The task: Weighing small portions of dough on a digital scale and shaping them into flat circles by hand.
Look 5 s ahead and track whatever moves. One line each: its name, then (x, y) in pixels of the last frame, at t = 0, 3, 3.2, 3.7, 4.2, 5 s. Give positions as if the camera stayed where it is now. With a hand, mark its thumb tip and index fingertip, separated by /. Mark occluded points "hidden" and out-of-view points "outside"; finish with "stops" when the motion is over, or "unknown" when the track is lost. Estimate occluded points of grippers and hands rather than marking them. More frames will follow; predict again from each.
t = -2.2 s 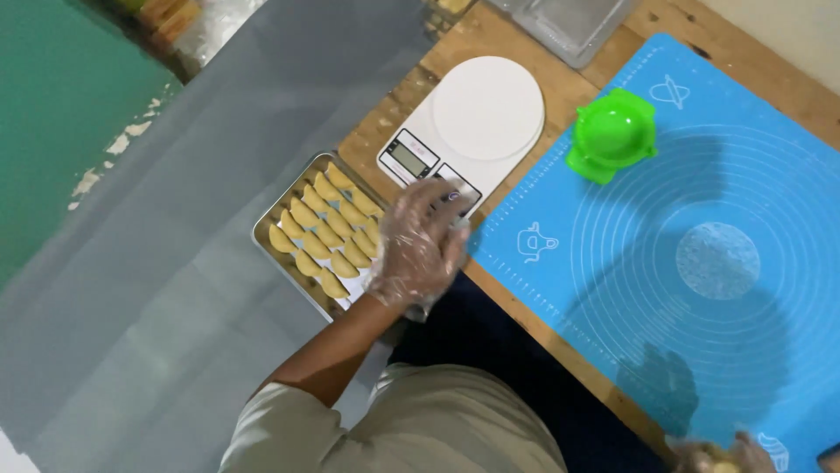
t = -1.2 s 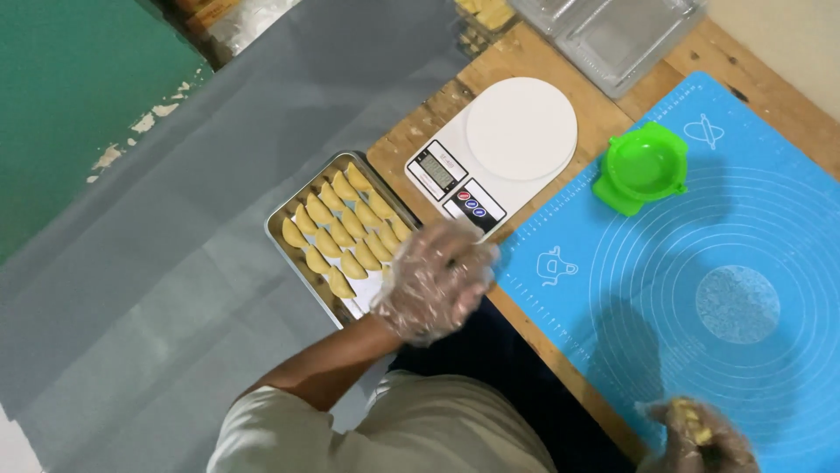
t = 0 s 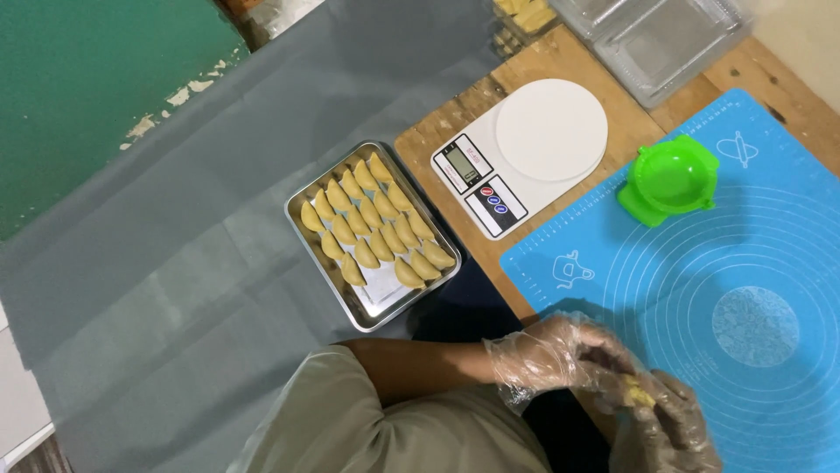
small piece of yellow dough: (638, 393) (556, 121) (565, 93) (676, 378) (694, 421) (701, 426)
left hand: (620, 397)/(640, 373) (552, 128)/(550, 119) (562, 102)/(562, 88) (680, 386)/(694, 373) (716, 441)/(724, 435) (695, 416)/(706, 405)
right hand: (631, 411)/(642, 378) (768, 436)/(771, 434) (772, 438)/(774, 425) (658, 416)/(725, 415) (679, 425)/(706, 422) (707, 427)/(726, 418)

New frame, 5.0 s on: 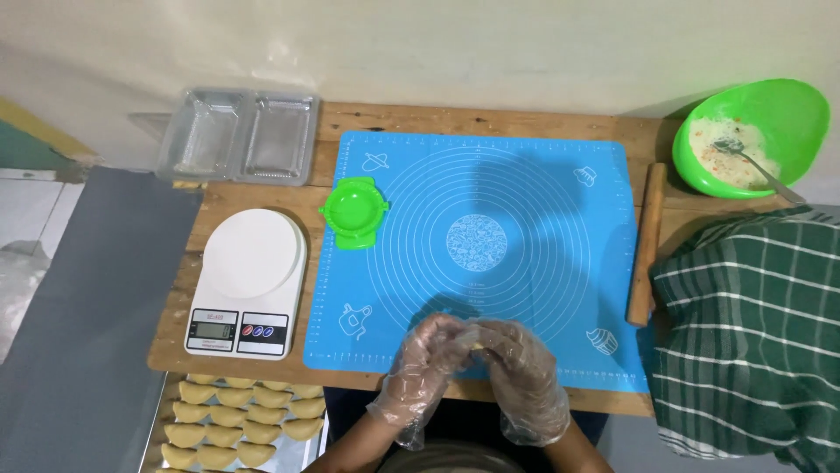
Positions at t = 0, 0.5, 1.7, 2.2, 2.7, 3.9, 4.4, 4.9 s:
small piece of yellow dough: (475, 347) hidden (455, 356) (445, 360) hidden (443, 371) (437, 371) (452, 369)
left hand: (465, 346)/(470, 330) (460, 340)/(471, 342) (439, 371)/(447, 340) (440, 370)/(444, 345) (442, 367)/(448, 343) (445, 375)/(444, 361) (431, 383)/(431, 355) (445, 385)/(443, 365)
right hand: (483, 342)/(472, 331) (487, 347)/(469, 337) (485, 369)/(472, 356) (463, 379)/(458, 355) (472, 348)/(455, 329) (474, 394)/(462, 365) (447, 366)/(450, 347) (475, 367)/(470, 354)

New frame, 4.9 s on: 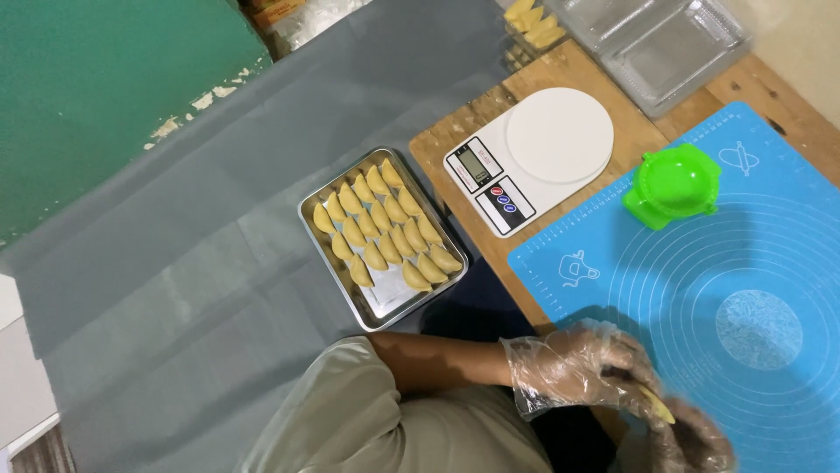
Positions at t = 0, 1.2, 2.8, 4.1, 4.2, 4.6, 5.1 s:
small piece of yellow dough: (656, 405) (558, 144) (563, 137) (564, 141) (564, 141) (568, 141) (592, 146)
left hand: (644, 411)/(660, 396) (563, 138)/(563, 136) outside (566, 140)/(575, 110) (565, 137)/(560, 119) (563, 133)/(543, 137) (574, 149)/(594, 125)
right hand: (651, 415)/(659, 403) (755, 445)/(757, 437) (756, 433)/(726, 441) (765, 439)/(752, 438) (765, 441)/(743, 442) (762, 442)/(770, 438) (774, 464)/(778, 455)

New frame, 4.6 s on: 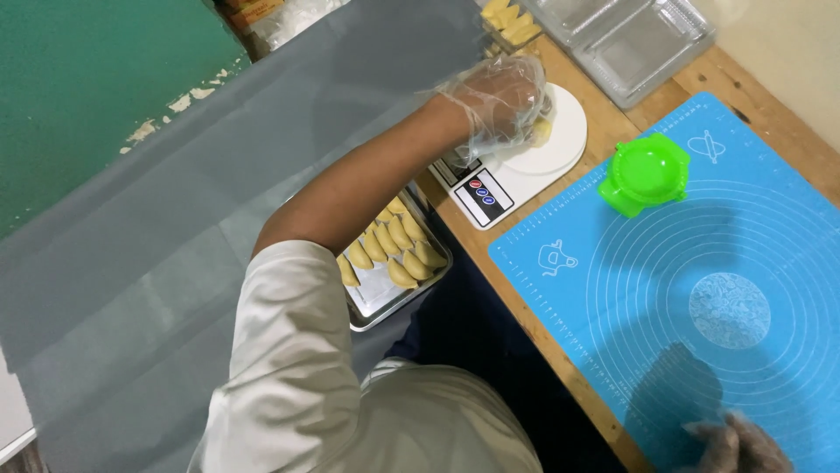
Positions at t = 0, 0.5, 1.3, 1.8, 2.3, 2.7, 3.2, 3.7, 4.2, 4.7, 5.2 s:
small piece of yellow dough: (538, 131) (560, 135) outside (818, 302) (809, 319) (816, 318) (816, 325) (821, 324) (817, 327) (825, 325) (814, 320)
left hand: (535, 125)/(516, 129) (545, 140)/(564, 116) outside (810, 294)/(814, 283) (805, 321)/(812, 305) (808, 320)/(824, 295) (794, 324)/(818, 287) (793, 330)/(800, 308) (784, 315)/(807, 301) (789, 321)/(812, 300) (794, 321)/(804, 302)
right hand: (731, 418)/(739, 415) (740, 437)/(744, 428) outside (798, 298)/(837, 294) (797, 312)/(806, 309) (813, 307)/(817, 304) (828, 320)/(820, 317) (815, 313)/(826, 314) (808, 311)/(820, 309) (786, 308)/(811, 308) (811, 319)/(813, 320)

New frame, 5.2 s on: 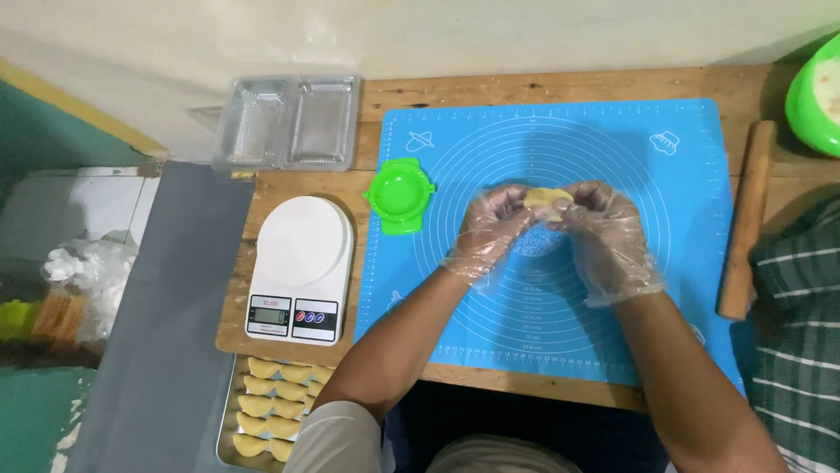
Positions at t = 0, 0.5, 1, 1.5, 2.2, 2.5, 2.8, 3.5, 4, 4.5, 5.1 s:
left hand: (548, 209)/(542, 191) (545, 204)/(544, 195) (551, 217)/(543, 181) (539, 204)/(535, 181) (534, 207)/(522, 183) (544, 213)/(527, 185) (540, 207)/(532, 187) (545, 212)/(539, 192) (543, 208)/(545, 198) (548, 218)/(547, 207) (543, 216)/(545, 206)
right hand: (555, 198)/(560, 195) (547, 204)/(551, 195) (553, 195)/(556, 191) (550, 205)/(559, 197) (550, 202)/(557, 189) (557, 201)/(561, 194) (539, 211)/(548, 198) (551, 206)/(557, 202) (545, 214)/(555, 204) (538, 217)/(547, 200) (547, 206)/(551, 205)

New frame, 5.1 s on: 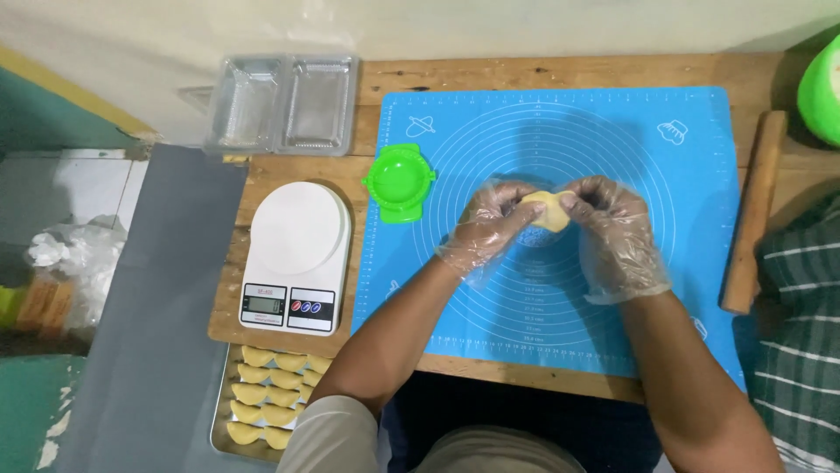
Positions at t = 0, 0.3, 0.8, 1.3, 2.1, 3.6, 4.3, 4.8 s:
left hand: (546, 206)/(548, 195) (553, 212)/(546, 191) (540, 192)/(540, 181) (546, 204)/(542, 189) (552, 215)/(545, 186) (543, 206)/(534, 178) (543, 194)/(541, 187) (561, 215)/(546, 175)
right hand: (551, 196)/(555, 195) (538, 211)/(545, 199) (541, 211)/(549, 200) (552, 190)/(557, 194) (548, 199)/(557, 193) (538, 206)/(551, 199) (539, 202)/(548, 195) (553, 197)/(562, 190)

